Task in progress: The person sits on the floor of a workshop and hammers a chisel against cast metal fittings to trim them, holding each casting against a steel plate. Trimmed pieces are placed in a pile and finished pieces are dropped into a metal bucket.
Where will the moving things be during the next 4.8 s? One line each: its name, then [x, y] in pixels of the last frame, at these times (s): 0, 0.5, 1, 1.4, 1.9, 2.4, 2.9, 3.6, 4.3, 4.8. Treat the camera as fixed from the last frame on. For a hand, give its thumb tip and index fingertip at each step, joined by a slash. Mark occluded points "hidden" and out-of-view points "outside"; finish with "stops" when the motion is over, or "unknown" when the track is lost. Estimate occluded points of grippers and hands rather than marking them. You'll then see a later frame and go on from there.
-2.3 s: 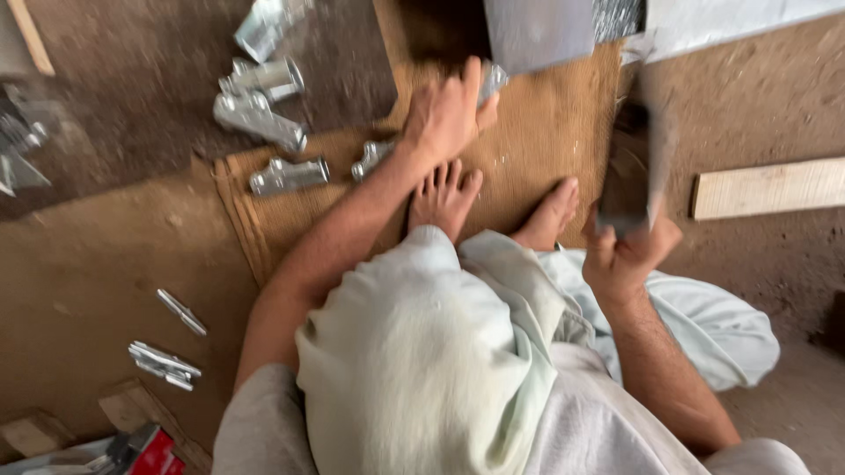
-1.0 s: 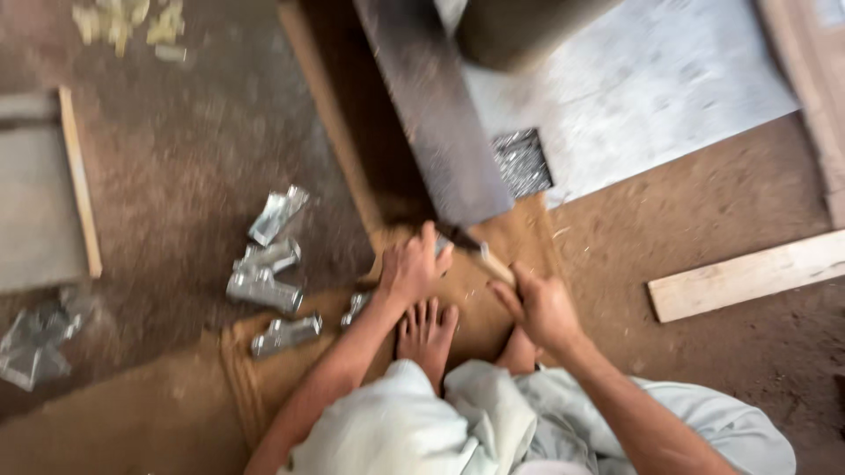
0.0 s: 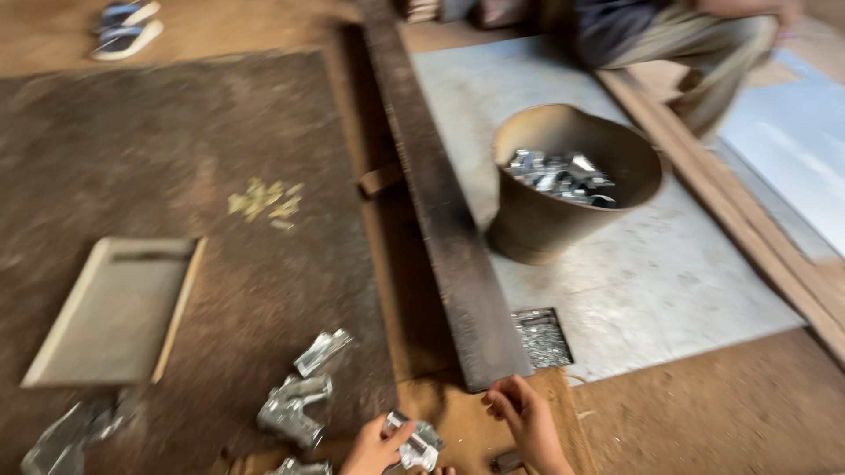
wooden-handled hammer: [511, 460] [511, 460] [511, 460] [511, 460] [511, 460] outside [523, 374] [515, 361] [535, 426] [530, 413]
shiny metal tube fitting: [415, 441] [405, 409] [414, 409] [424, 390] [417, 409] [469, 332] [469, 333] [464, 329] [437, 351] [453, 370]
left hand: [413, 422]/[411, 424] [419, 420]/[409, 420] [428, 411]/[419, 414] [436, 409]/[429, 395] [451, 440]/[441, 409] [482, 345]/[483, 321] [484, 346]/[477, 332] [480, 344]/[471, 326] [455, 367]/[450, 355] [467, 381]/[460, 371]

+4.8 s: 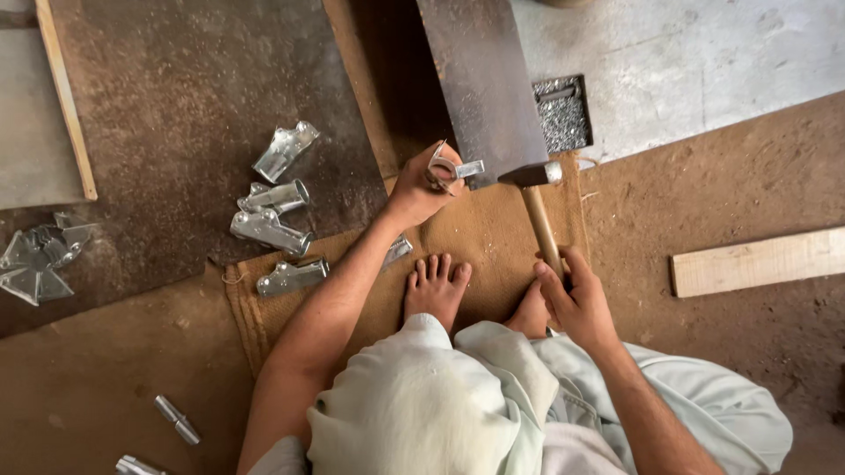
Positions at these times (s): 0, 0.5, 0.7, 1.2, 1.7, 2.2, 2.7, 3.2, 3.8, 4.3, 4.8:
wooden-handled hammer: [540, 222] [516, 203] [536, 218] [518, 203] [651, 289] [545, 262] [566, 251] stops
shiny metal tube fitting: [448, 170] [444, 176] [446, 176] [446, 177] [449, 182] [396, 175] [452, 222] [497, 262] [445, 203] [457, 140] [450, 131]
left hand: [464, 183]/[456, 172] [458, 183]/[453, 173] [457, 185]/[454, 172] [458, 187]/[454, 175] [460, 190]/[452, 177] [423, 192]/[421, 191] [452, 249]/[469, 253] [483, 298]/[500, 297] [445, 247]/[440, 236] [456, 175]/[441, 122] [449, 162]/[427, 109]
right hand: [538, 266]/[540, 261] [528, 254]/[539, 263] [531, 247]/[541, 251] [528, 253]/[545, 259] [578, 264]/[574, 251] [534, 262]/[556, 230] [488, 254]/[484, 208] [508, 289]/[480, 242] [546, 141]/[551, 118] [558, 121]/[558, 117] [527, 194]/[522, 202]

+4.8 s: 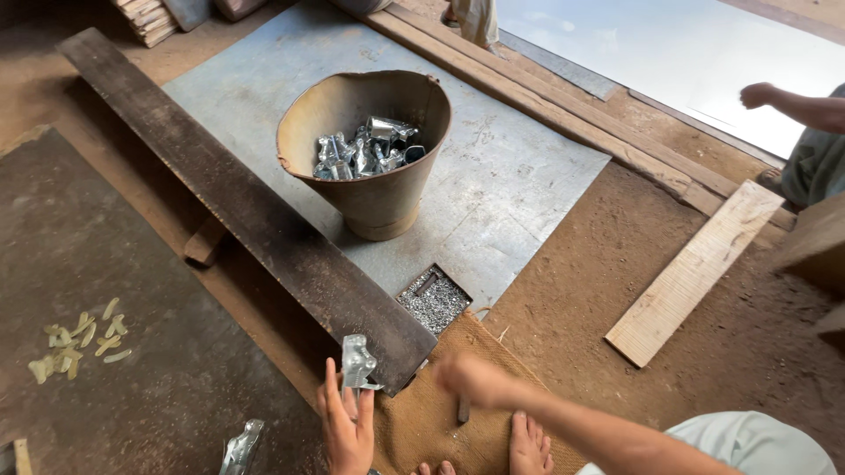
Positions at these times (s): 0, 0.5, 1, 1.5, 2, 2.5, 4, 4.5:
wooden-handled hammer: [491, 406] [491, 406] [491, 406] [498, 402] [461, 393] [432, 380] [490, 430] [476, 416]
shiny metal tube fitting: [357, 365] [357, 361] [351, 356] [359, 352] [379, 366] [382, 364] [380, 371] [360, 373]
left hand: [367, 388]/[332, 361] [363, 384]/[335, 358] [357, 378]/[333, 351] [364, 372]/[344, 343] [388, 385]/[367, 352] [390, 385]/[373, 350] [385, 392]/[367, 355] [363, 395]/[343, 365]
right hand: [448, 371]/[450, 378] [405, 374]/[407, 368] [452, 384]/[461, 377] [525, 420]/[548, 424] [493, 420]/[512, 438] [467, 411]/[485, 416] [510, 433]/[519, 434] [427, 368]/[426, 367]

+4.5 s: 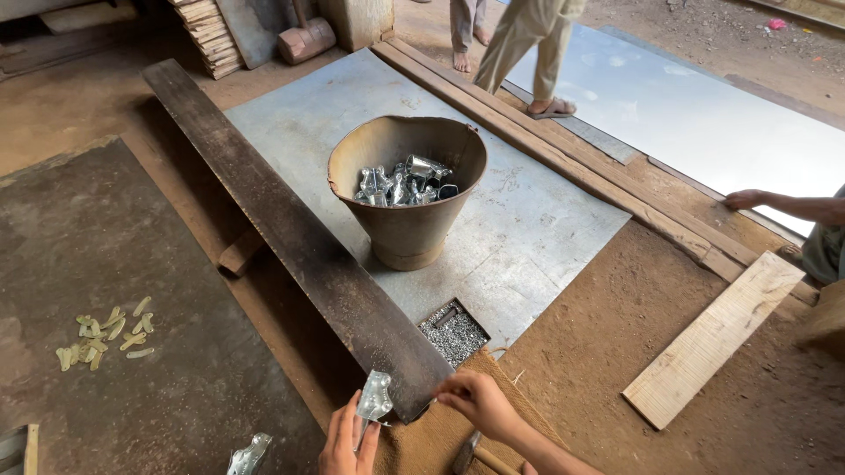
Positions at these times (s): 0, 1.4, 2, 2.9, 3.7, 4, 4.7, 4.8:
wooden-handled hammer: [486, 458] [491, 423] [460, 393] [475, 408] [513, 451] [513, 451] [511, 463] [488, 432]
shiny metal tube fitting: [372, 400] [398, 398] [405, 397] [401, 401] [333, 473] [343, 435] [386, 387] [386, 385]
left hand: [374, 423]/[356, 390] [397, 420]/[385, 386] [409, 419]/[394, 381] [404, 422]/[393, 383] [304, 430]/[320, 426] [321, 430]/[319, 405] [389, 371]/[382, 380] [388, 374]/[381, 377]
right hand: [441, 402]/[440, 400] [517, 466]/outside [495, 435]/[510, 440] [493, 442]/[511, 448] [422, 403]/[419, 397] [446, 374]/[426, 382] outside [517, 472]/outside

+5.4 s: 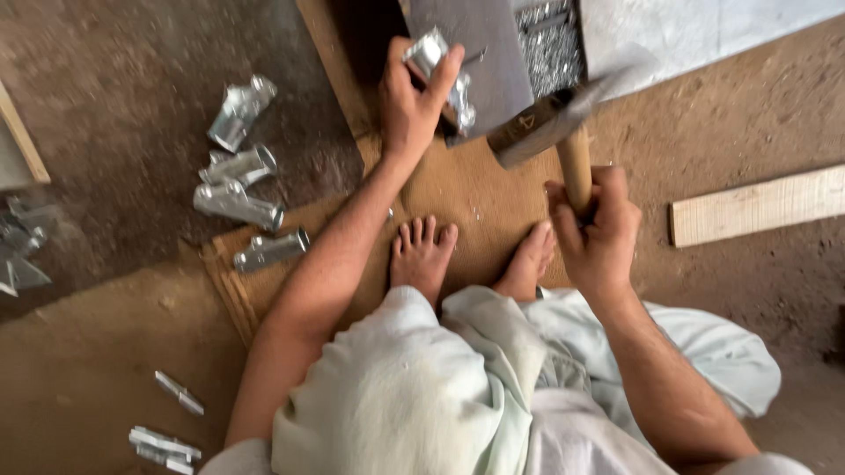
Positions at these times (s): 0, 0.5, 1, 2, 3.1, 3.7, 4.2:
wooden-handled hammer: [573, 158] [531, 208] [509, 223] [525, 236] [659, 240] [535, 235] [535, 235]
shiny metal tube fitting: [442, 77] [439, 80] [405, 123] [435, 94] [443, 103] hidden hidden
left hand: [457, 56]/[432, 59] [457, 56]/[435, 56] [402, 85]/[399, 92] [439, 63]/[429, 76] [452, 73]/[433, 88] outside [251, 126]/[195, 83]
right hand: [547, 192]/[561, 195] [524, 217]/[532, 241] [509, 208]/[509, 202] [536, 273]/[552, 272] [552, 212]/[554, 216] [546, 228]/[546, 236] [500, 206]/[494, 192]

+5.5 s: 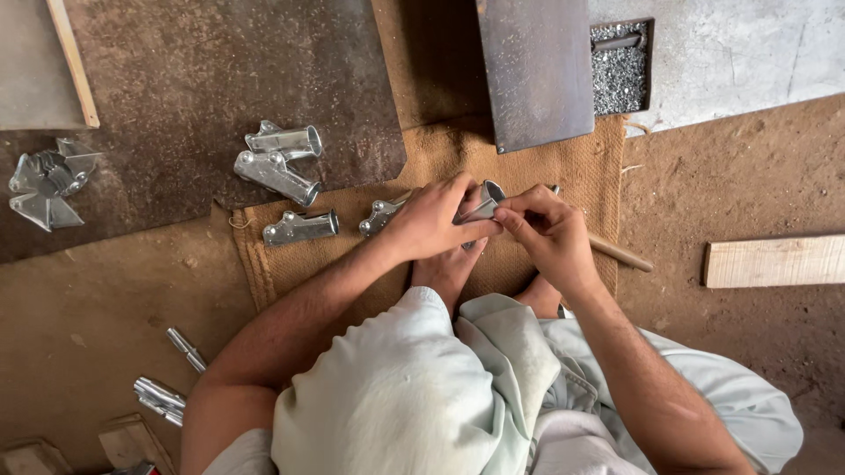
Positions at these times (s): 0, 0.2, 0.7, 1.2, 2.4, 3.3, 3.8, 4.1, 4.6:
wooden-handled hammer: [594, 241] [594, 241] [577, 240] [567, 217] [535, 198] [558, 292] [575, 261] stops
shiny metal tube fitting: [478, 205] [483, 199] [493, 161] [493, 152] [495, 167] [463, 159] [444, 230] [449, 218] [460, 204]
left hand: [495, 231]/[474, 192] [494, 221]/[472, 195] [507, 168]/[480, 160] [507, 163]/[479, 151] [510, 166]/[485, 152] [473, 172]/[487, 84] [456, 207]/[447, 200] [440, 200]/[444, 207] [468, 194]/[451, 195]
right hand: [500, 217]/[499, 212] [502, 214]/[501, 203] [597, 264]/[607, 253] [576, 267]/[589, 277] [552, 227]/[582, 233] [566, 269]/[563, 265] [530, 189]/[534, 186] [503, 134]/[513, 116] [465, 230]/[475, 209]

